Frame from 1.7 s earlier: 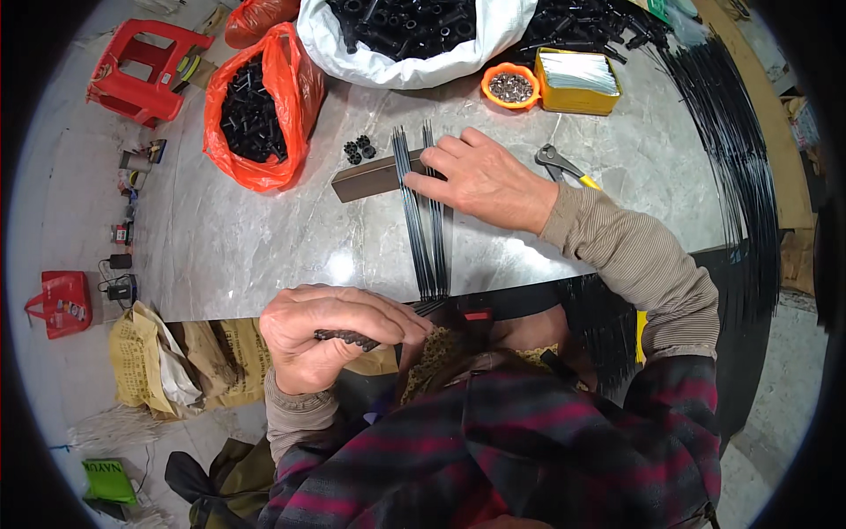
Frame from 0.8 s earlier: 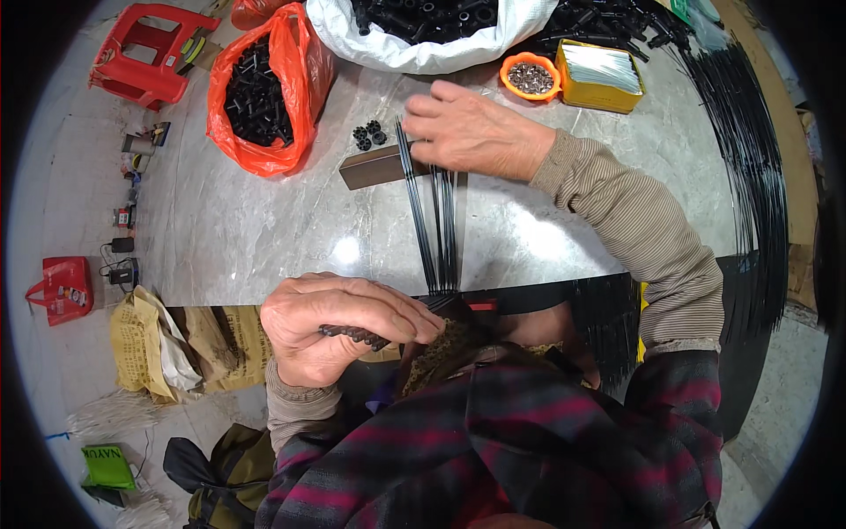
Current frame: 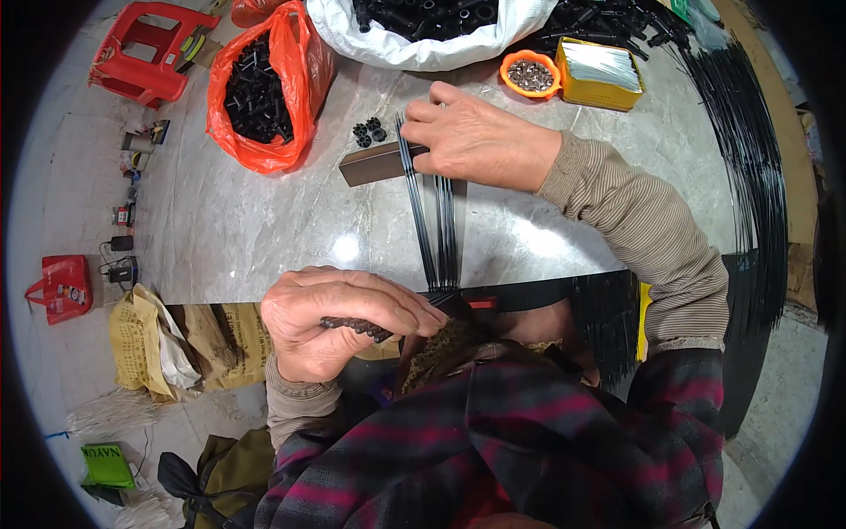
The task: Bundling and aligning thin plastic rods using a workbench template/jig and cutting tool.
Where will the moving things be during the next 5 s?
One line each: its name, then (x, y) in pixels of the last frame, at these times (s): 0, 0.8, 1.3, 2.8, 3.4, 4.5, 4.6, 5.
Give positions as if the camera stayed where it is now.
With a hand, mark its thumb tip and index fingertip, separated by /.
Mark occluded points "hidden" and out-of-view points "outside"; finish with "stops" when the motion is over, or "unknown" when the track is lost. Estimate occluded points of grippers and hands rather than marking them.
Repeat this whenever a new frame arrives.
bundle of black umbrella ribs: (438, 251) (438, 253) (438, 257) (442, 262) (434, 249) (399, 248) (399, 249) (400, 270)
right hand: (446, 165)/(444, 163) (427, 149)/(424, 146) (432, 112)/(427, 109) (436, 240)/(435, 221) (424, 223)/(428, 204) (603, 59)/(609, 54) (604, 58)/(609, 53) (490, 83)/(491, 73)

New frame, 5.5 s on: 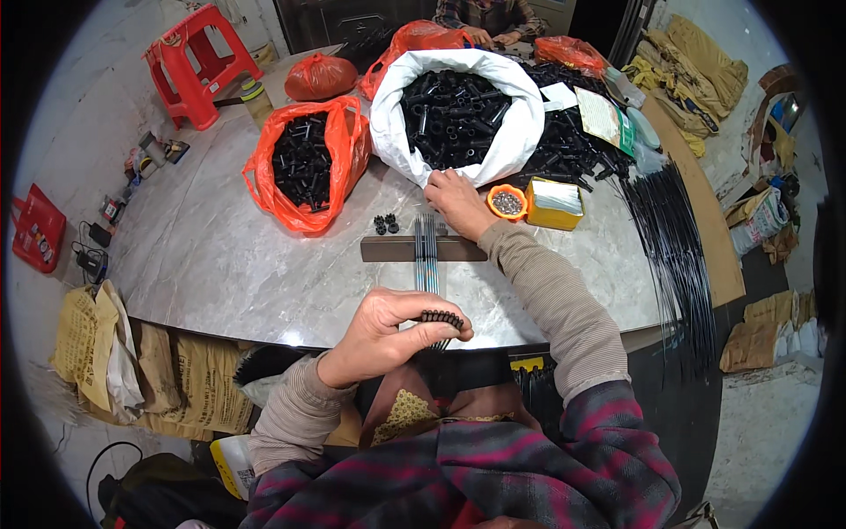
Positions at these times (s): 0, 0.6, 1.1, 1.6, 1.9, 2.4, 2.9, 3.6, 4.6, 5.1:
bundle of black umbrella ribs: (431, 298) (433, 297) (433, 325) (435, 334) (436, 335) (436, 336) (432, 333) stops
thin metal wire: (443, 193) (417, 191) (473, 273) (473, 291) (469, 293) (471, 296) (464, 292) (460, 290) (471, 260) (462, 292)
left hand: (452, 329)/(460, 329) (450, 323)/(457, 323) (445, 300)/(455, 290) (447, 303)/(458, 292) (449, 305)/(461, 294) (447, 305)/(460, 294) (443, 300)/(455, 288) (441, 301)/(454, 290) (431, 293)/(440, 283) (437, 296)/(446, 286)
right hand: (433, 203)/(433, 198) (427, 193)/(428, 185) (498, 291)/(495, 281) (496, 303)/(493, 297) (492, 305)/(489, 298) (489, 314)/(461, 290) (481, 305)/(460, 289) (477, 302)/(466, 292) (506, 256)/(492, 275) (479, 293)/(477, 295)

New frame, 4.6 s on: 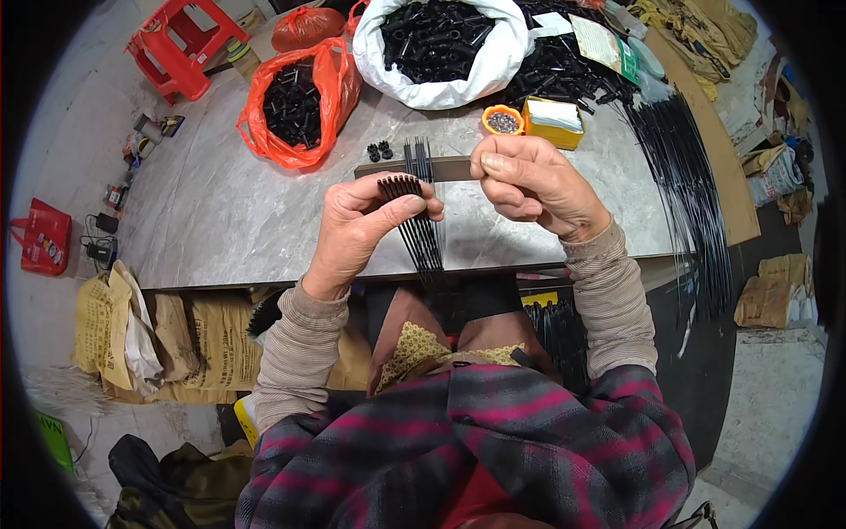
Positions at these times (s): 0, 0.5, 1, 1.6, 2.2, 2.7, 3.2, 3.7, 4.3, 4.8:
thin metal wire: (452, 161) (445, 194) (442, 194) (437, 190) (429, 188) (425, 187) (419, 184) (415, 185) (413, 192) (428, 238)
left hand: (416, 201)/(425, 191) (421, 202)/(431, 192) (419, 204)/(429, 198) (421, 208)/(432, 199) (427, 211)/(438, 202) (429, 213)/(438, 206) (425, 210)/(436, 200) (428, 210)/(442, 199) (434, 219)/(446, 209) (449, 259)/(457, 251)
right hand: (488, 154)/(476, 176) (462, 193)/(462, 198) (460, 198)/(458, 199) (458, 197)/(459, 200) (448, 199)/(443, 189) (439, 199)/(419, 180) (435, 198)/(413, 180) (435, 192)/(411, 179) (413, 208)/(406, 190) (413, 259)/(414, 228)

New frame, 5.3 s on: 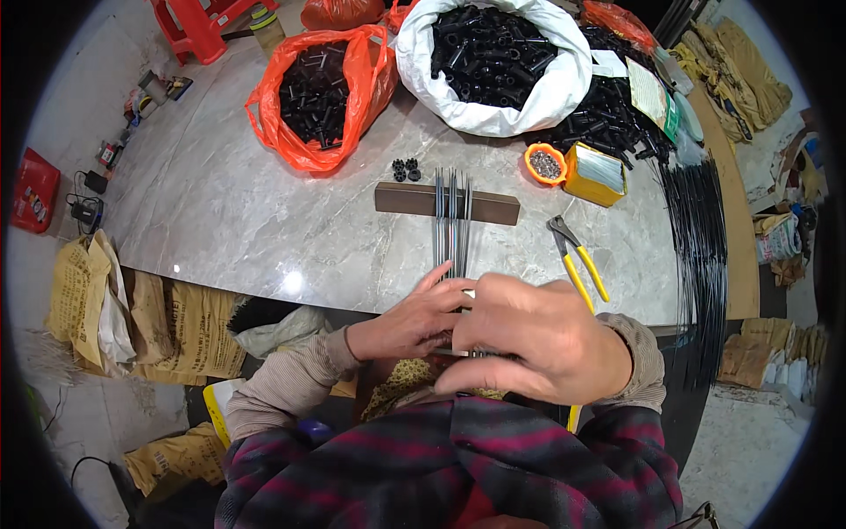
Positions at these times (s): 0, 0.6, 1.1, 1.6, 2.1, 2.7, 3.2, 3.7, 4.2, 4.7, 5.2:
bundle of black umbrella ribs: (453, 264) (449, 259) (450, 271) (452, 269) (452, 264) (450, 266) (450, 264) (451, 280) (458, 276) (456, 281) (468, 296)
thin metal wire: (460, 353) (440, 355) (458, 407) (401, 361) (395, 324) (379, 331) (406, 292) (452, 272) (481, 250) (479, 257) (486, 251)
left hand: (452, 349)/(476, 329) (461, 340)/(462, 330) (457, 342)/(459, 337) (456, 335)/(459, 330) (456, 339)/(463, 325) (453, 337)/(455, 331) (457, 334)/(458, 327) (465, 335)/(462, 325) (470, 327)/(475, 309) (487, 279)/(481, 227) (493, 261)/(490, 249)
right hand: (450, 395)/(454, 348) (470, 217)/(472, 208) (441, 225)/(450, 206) (440, 221)/(450, 204) (440, 218)/(449, 202) (443, 216)/(446, 203) (444, 213)/(449, 198) (448, 217)/(451, 203) (491, 275)/(481, 257) (494, 265)/(491, 244) (503, 264)/(498, 251)

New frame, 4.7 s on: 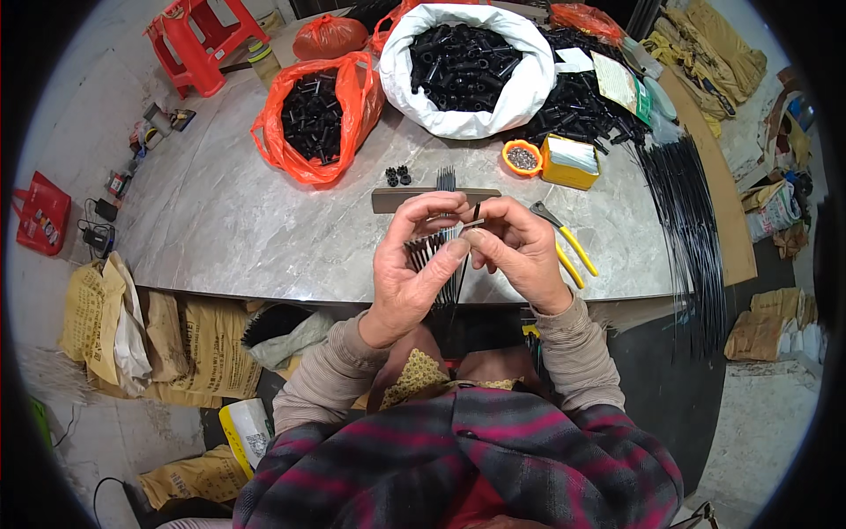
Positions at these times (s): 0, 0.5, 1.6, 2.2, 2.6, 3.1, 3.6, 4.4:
bundle of black umbrella ribs: (439, 251) (450, 264) (449, 256) (449, 255) (449, 254) (452, 270) (449, 265) (453, 252)
thin metal wire: (456, 229) (461, 223) (457, 218) (457, 218) (456, 216) (454, 222) (444, 210) (457, 232)
left hand: (463, 244)/(453, 202) (466, 229)/(463, 219) (451, 219)/(455, 216) (449, 217)/(453, 217) (451, 216)/(454, 215) (470, 221)/(480, 216) (467, 220)/(479, 209) (464, 333)/(477, 291)
right hand: (471, 236)/(467, 219) (478, 234)/(473, 224) (493, 230)/(488, 228) (492, 231)/(486, 229) (491, 228)/(485, 228) (473, 240)/(473, 229) (445, 272)/(445, 254) (448, 278)/(443, 262)

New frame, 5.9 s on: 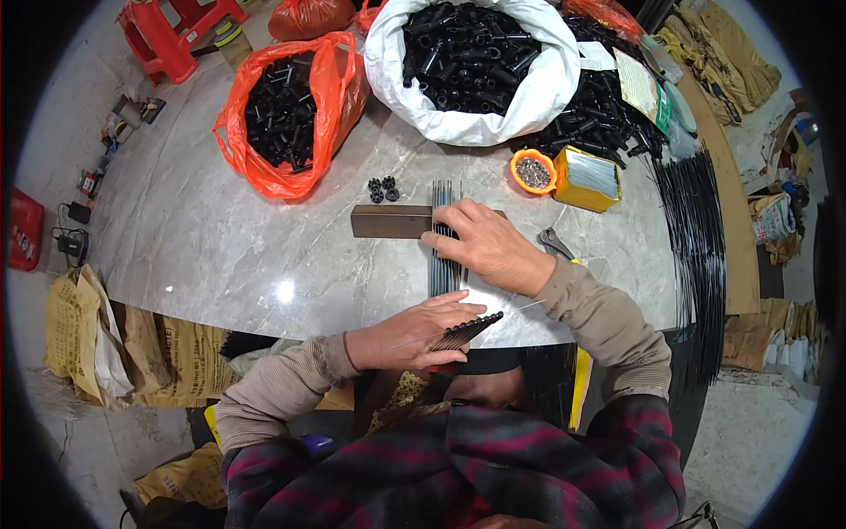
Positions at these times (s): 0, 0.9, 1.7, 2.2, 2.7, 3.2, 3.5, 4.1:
thin metal wire: (486, 319) (453, 358) (443, 374) (424, 332) (429, 317) (418, 307) (419, 306) (429, 314)
brown wooden block: (427, 222) (447, 229) (450, 230) (454, 229) (449, 216) (459, 214) stops
left hand: (461, 365)/(478, 330) (462, 365)/(462, 352) stops
right hand: (452, 251)/(431, 233) (498, 251)/(494, 218) (473, 240)/(432, 221) (476, 246)/(466, 201) (472, 231)/(470, 192) (567, 176)/(572, 169) (597, 175)/(600, 171) (602, 168)/(607, 165)

